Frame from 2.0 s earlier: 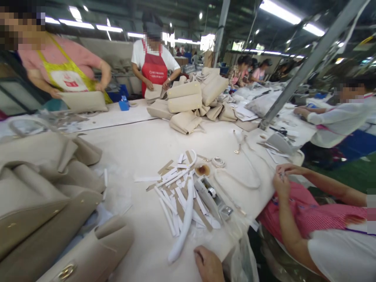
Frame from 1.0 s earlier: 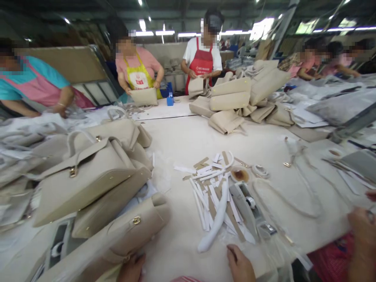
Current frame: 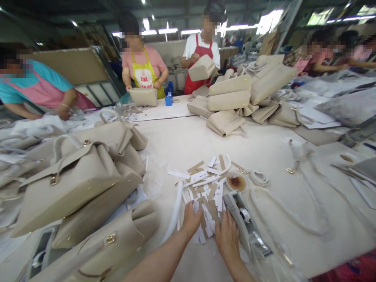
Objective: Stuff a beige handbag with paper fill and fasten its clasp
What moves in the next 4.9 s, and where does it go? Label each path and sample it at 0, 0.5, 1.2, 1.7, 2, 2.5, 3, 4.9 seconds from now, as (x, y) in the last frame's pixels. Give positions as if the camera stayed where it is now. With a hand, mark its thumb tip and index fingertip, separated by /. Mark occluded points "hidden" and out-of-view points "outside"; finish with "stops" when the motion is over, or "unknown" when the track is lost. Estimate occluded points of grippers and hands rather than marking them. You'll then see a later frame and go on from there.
bunch of white and beige paper strips: (206, 202) (206, 200) (204, 200) (200, 197) (204, 192) (236, 164) (315, 179) (351, 176)
left hand: (202, 210)/(196, 200) (203, 197)/(200, 198) (201, 205)/(199, 200) (199, 203)/(198, 198) (204, 202)/(200, 196) (242, 173)/(235, 166) unknown
right hand: (221, 223)/(225, 211) (215, 214)/(220, 209) unknown

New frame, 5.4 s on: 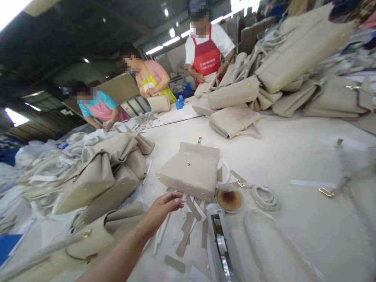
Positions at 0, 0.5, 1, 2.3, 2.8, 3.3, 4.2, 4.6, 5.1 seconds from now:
beige handbag with gold clasp: (191, 170) (191, 170) (184, 178) hidden (115, 213) (144, 214) (144, 222) (144, 220) (149, 215)
left hand: (180, 198)/(183, 196) (156, 185)/(159, 178) (166, 199)/(163, 182) unknown

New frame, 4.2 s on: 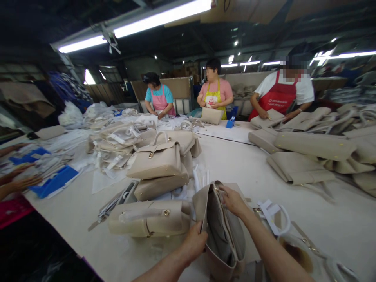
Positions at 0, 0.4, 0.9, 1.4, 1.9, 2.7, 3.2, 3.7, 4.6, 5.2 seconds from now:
beige handbag with gold clasp: (220, 229) (228, 228) (221, 223) (222, 222) (222, 230) (232, 230) (233, 230) (230, 233) (219, 235) (218, 235)
coiled beige shoulder strap: (341, 272) (341, 272) (341, 272) (341, 272) (341, 272) (338, 273) (325, 255) (310, 236) (218, 223) hidden
left hand: (206, 236)/(212, 227) (213, 197)/(210, 186) (212, 185)/(214, 185) (212, 185)/(213, 186) (209, 187)/(208, 185) (212, 224)/(222, 224) (218, 223)/(222, 224) (217, 223)/(219, 225) (208, 224)/(212, 227) (209, 223)/(212, 226)
right hand: (224, 194)/(218, 187) (215, 193)/(212, 194) (214, 191)/(210, 192) (211, 192)/(208, 189) (220, 223)/(217, 227) (339, 252)/(347, 253) (332, 266)/(333, 254) (311, 232)/(309, 218) (214, 217)/(213, 212) unknown

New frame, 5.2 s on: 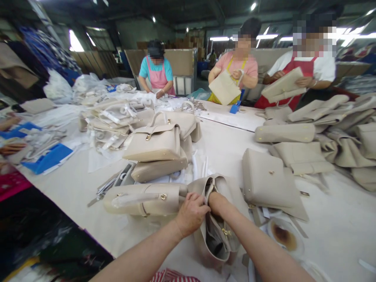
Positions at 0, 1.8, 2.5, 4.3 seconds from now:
beige handbag with gold clasp: (215, 221) (224, 221) (237, 204) (222, 230)
left hand: (207, 210)/(209, 212) (220, 239)/(223, 207) (212, 181)/(216, 161) (210, 248)/(212, 247)

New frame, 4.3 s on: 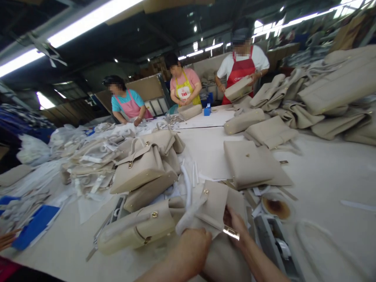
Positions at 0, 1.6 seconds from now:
beige handbag with gold clasp: (214, 223) (216, 232)
left hand: (204, 244)/(208, 243) (201, 221)/(204, 216)
right hand: (227, 205)/(217, 205) (232, 222)/(229, 225)

